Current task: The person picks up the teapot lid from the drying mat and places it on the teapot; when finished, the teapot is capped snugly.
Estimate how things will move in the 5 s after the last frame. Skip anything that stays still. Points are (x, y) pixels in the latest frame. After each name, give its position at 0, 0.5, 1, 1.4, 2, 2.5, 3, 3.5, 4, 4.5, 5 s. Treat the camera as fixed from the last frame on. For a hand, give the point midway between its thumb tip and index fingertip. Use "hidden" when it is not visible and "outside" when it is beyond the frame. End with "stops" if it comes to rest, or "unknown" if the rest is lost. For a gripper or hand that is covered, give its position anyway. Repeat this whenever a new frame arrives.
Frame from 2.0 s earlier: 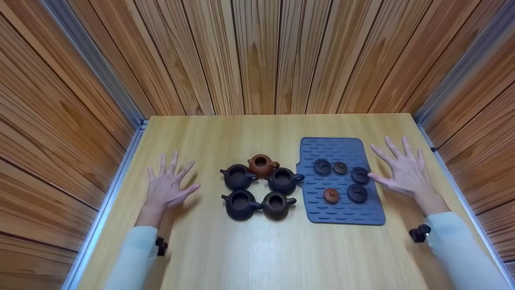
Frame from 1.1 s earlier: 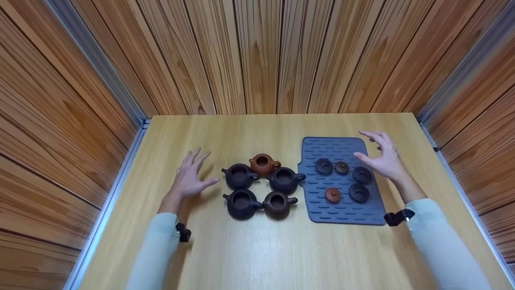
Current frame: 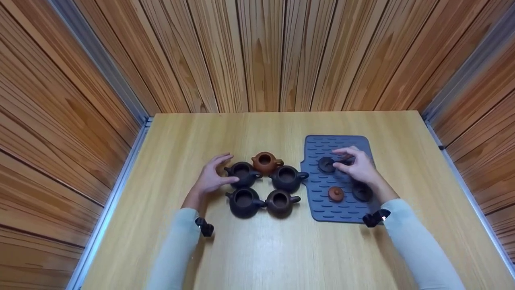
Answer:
dark gray teapot lid: (327, 164) (327, 164) (327, 165) (326, 165) (327, 165) (330, 160) (327, 155) (316, 149) (303, 148) (291, 145) (273, 148)
right hand: (336, 159) (333, 162) (331, 164) (331, 164) (332, 164) (335, 159) (332, 154) (321, 149) (308, 148) (295, 145) (278, 148)

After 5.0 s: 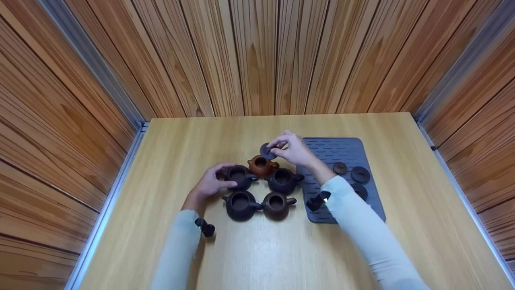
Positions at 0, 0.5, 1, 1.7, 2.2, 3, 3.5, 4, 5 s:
dark gray teapot lid: (269, 151) (253, 158) (241, 163) (238, 168) (237, 172) stops
right hand: (274, 150) (257, 157) (246, 162) (242, 167) (242, 170) (241, 173) (241, 175) (241, 175) (249, 173)

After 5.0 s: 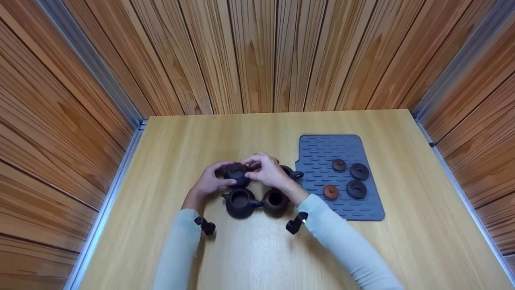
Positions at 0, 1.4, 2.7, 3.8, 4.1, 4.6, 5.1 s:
left hand: (239, 172) (238, 172) (239, 172) (246, 158) (251, 155) (257, 157) (261, 159)
right hand: (248, 171) (307, 164) (330, 192) (331, 193) (330, 195) stops

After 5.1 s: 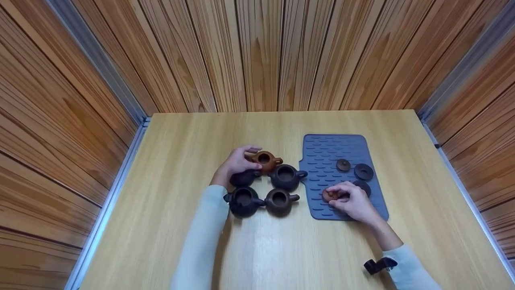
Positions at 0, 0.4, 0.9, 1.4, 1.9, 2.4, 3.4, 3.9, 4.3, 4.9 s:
orange clay teapot lid: (329, 195) (330, 195) (330, 190) (325, 187) (324, 188) (318, 179) (294, 152) (281, 145) (275, 146) (266, 154)
right hand: (331, 198) (332, 197) (332, 192) (331, 185) (328, 188) (322, 178) (299, 153) (286, 146) (280, 147) (270, 154)

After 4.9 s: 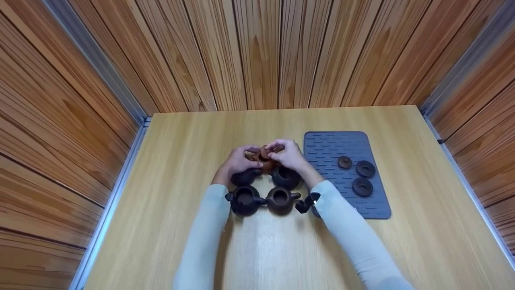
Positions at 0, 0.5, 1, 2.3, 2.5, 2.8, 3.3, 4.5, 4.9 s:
right hand: (271, 152) (269, 154) (269, 155) (268, 155) (269, 155) (271, 153) (280, 152) (332, 149) (344, 150)

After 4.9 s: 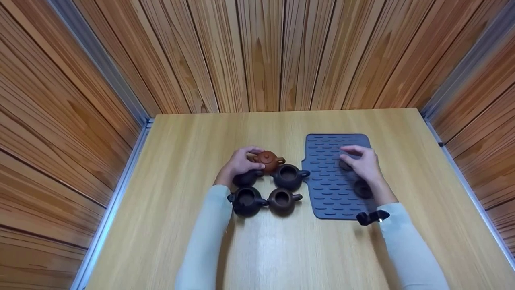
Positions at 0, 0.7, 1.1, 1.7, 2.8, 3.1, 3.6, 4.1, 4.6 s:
left hand: (268, 159) (268, 159) (268, 159) (269, 160) (273, 170) (275, 180) (280, 194) (283, 199) (282, 199)
right hand: (345, 152) (345, 162) (345, 164) (345, 164) (346, 165) (345, 166) (342, 169) stops

